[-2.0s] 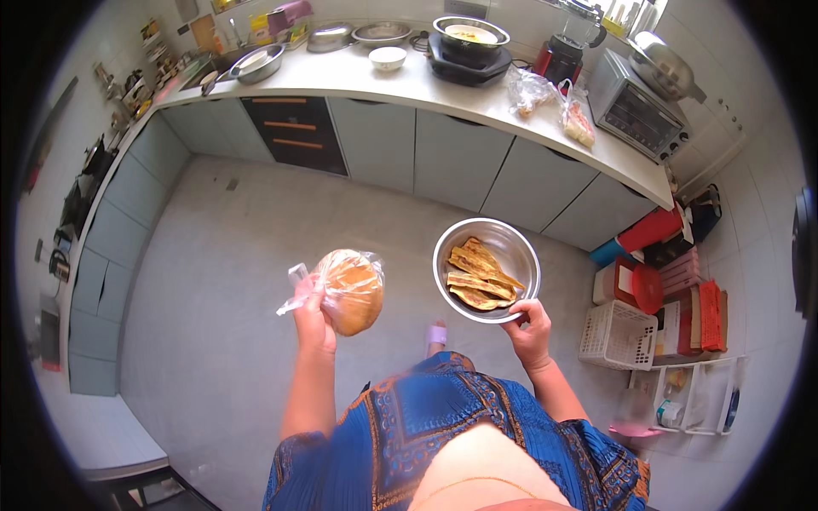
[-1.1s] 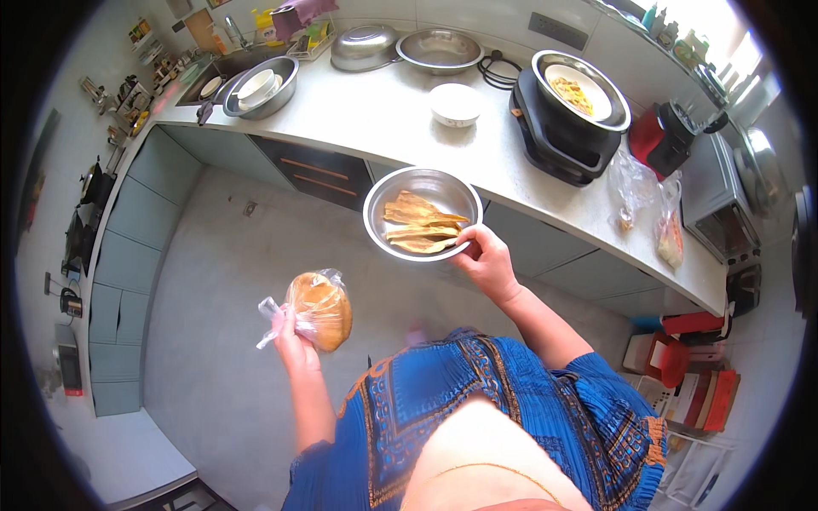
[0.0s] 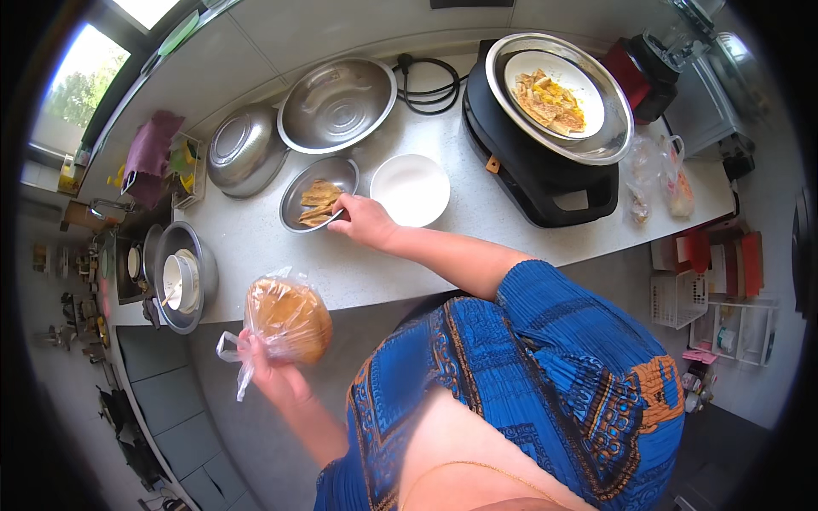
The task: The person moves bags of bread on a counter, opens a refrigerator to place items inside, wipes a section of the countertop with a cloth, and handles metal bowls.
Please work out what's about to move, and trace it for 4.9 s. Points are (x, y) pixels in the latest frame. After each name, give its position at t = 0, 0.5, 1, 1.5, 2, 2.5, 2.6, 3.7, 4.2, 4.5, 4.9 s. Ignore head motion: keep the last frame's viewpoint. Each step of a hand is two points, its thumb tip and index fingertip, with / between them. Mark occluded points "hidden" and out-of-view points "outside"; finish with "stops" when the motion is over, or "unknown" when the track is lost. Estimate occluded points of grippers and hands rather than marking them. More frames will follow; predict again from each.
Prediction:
round bread in clear bag: (286, 319) (303, 250) (335, 226) (473, 247) (615, 242) (633, 220) (634, 217) (613, 182) stops
left hand: (252, 339)/(245, 327) (258, 263)/(255, 249) (292, 231)/(291, 212) (451, 239)/(454, 220) (630, 226)/(620, 217) (649, 204)/(637, 195) (650, 201)/(639, 192) (626, 176)/(616, 166) (628, 181)/(614, 167) stops
right hand: (332, 226)/(339, 211) (345, 240)/(345, 212) (432, 271)/(429, 261) (515, 285)/(514, 274) (643, 250)/(642, 244) (626, 212)/(639, 192) (627, 212)/(639, 193) (658, 208)/(658, 195) (687, 207)/(691, 193) (671, 188)/(678, 165) (673, 192)/(683, 184)

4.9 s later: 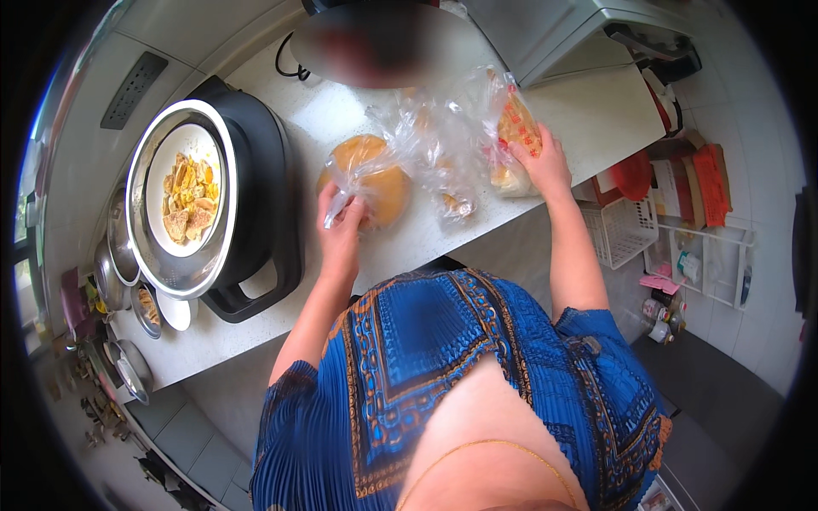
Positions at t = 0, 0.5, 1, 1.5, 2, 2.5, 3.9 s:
left hand: (361, 198)/(344, 180) (368, 196)/(347, 175) (354, 201)/(335, 184) (369, 236)/(358, 210) (412, 250)/(419, 239) (564, 353)/(570, 347) (621, 471)/(625, 471)
right hand: (509, 147)/(538, 123) (496, 170)/(520, 129) (447, 215)/(448, 179) (473, 209)/(475, 186) (481, 330)/(499, 314) (538, 408)/(552, 404) (569, 498)/(572, 501)

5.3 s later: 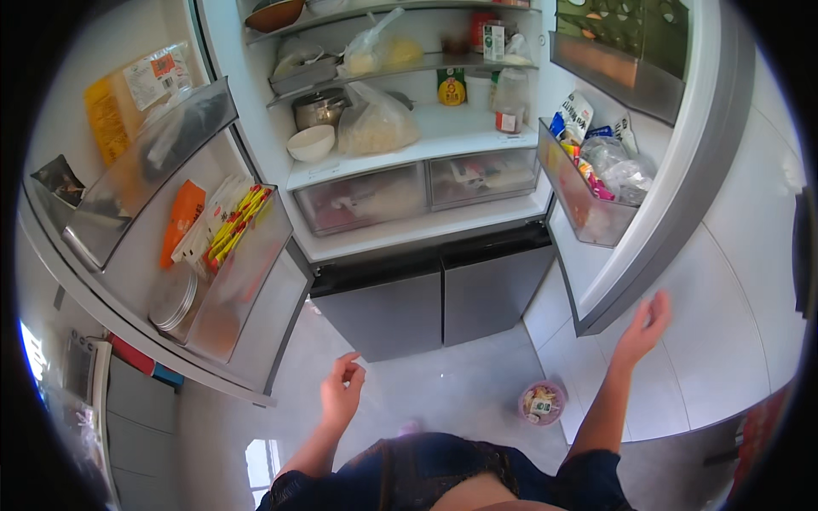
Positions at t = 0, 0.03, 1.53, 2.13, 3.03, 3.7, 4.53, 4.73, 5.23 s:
pale bun in clear bag: (366, 52) (366, 52) (366, 52) (366, 52) (357, 65) (330, 56) (322, 62) (325, 59) (351, 50)
bag of yellow noodles: (403, 52) (403, 52) (403, 52) (403, 52) (403, 52) (403, 52) (377, 60) stops
left hand: (361, 372)/(358, 357) (358, 370)/(354, 355) (334, 308)/(331, 297) (342, 286)/(336, 278) (340, 119)/(331, 107) (330, 50)/(320, 50) (320, 52)/(313, 53) (322, 52)/(314, 52) (358, 51)/(345, 47)
right hand: (641, 308)/(655, 296) (654, 294)/(670, 283) (410, 164)/(423, 136) (358, 127)/(366, 100) (362, 48)/(371, 39) (386, 27)/(388, 18) (377, 46)/(382, 41) (375, 39)/(379, 37) (347, 49)/(350, 39)

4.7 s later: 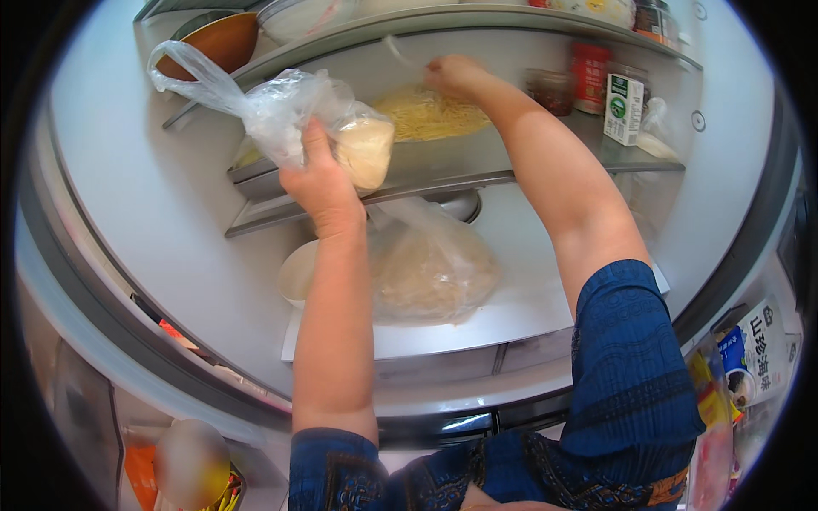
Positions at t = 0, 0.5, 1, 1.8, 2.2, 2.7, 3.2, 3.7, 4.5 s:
pale bun in clear bag: (325, 128) (377, 110) (540, 104) (537, 110) (537, 108) (548, 98) stops
left hand: (312, 119)/(301, 115) (390, 114)/(364, 102) (403, 118)/(383, 107) (397, 124)/(386, 119) (392, 123)/(383, 121) (353, 114)/(353, 126) (352, 109)/(350, 122) (350, 147)/(357, 145) (363, 296)/(362, 296)
right hand: (422, 78)/(427, 74) (364, 113)/(373, 85) (554, 80)/(557, 67) (575, 101)/(560, 87) (567, 123)/(565, 88) (570, 124)/(569, 87) (529, 135)/(520, 121) (535, 129)/(525, 124) (535, 126)/(524, 122)

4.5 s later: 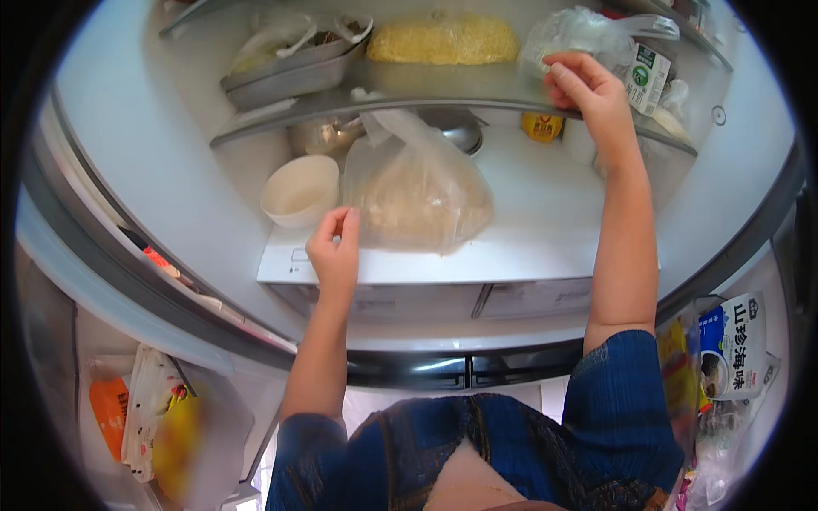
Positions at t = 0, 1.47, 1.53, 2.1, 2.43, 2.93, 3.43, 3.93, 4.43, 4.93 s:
large clear bag of pale food: (418, 189) (418, 189) (418, 189) (418, 189) (418, 189) (418, 189) (418, 189) (418, 189) (418, 189) (396, 188)
left hand: (353, 211)/(352, 212) (379, 224)/(371, 220) (376, 224)/(370, 222) (383, 228)/(370, 216) (371, 218)/(367, 218) (349, 206)/(349, 205) (360, 208)/(358, 209) (361, 209)/(359, 210) (373, 216)/(371, 190) (386, 217)/(390, 202)
right hand: (557, 67)/(546, 63) (558, 71)/(549, 68) (556, 72)/(548, 69) (556, 67)/(546, 63) (561, 63)/(549, 57) (558, 64)/(549, 60) (539, 63)/(530, 40) (496, 57)/(471, 30) (468, 163)/(440, 150) (461, 219)/(438, 203)

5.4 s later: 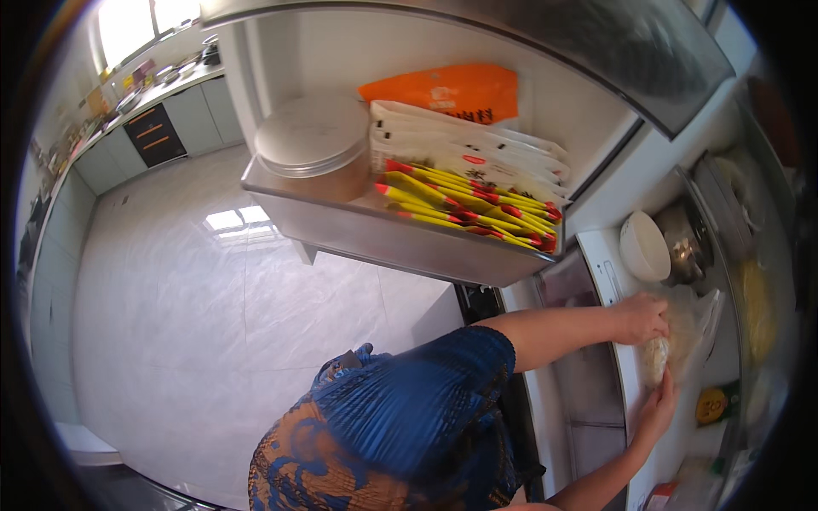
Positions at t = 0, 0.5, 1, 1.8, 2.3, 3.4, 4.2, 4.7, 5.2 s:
fridge door with sauce packets: (447, 89) (447, 89) (447, 89) (447, 89) (447, 89) (447, 89) (447, 89) (508, 84) (490, 64)
left hand: (657, 339)/(662, 337) (659, 333)/(663, 334) (659, 325)/(674, 305) (424, 312)/(254, 196) (564, 397)/(531, 251) unknown
right hand: (661, 386)/(667, 365) (659, 382)/(667, 361) (659, 383)/(669, 362) (657, 395)/(670, 375) (648, 388)/(656, 370) (650, 384)/(657, 366) (651, 390)/(672, 378) outside unknown

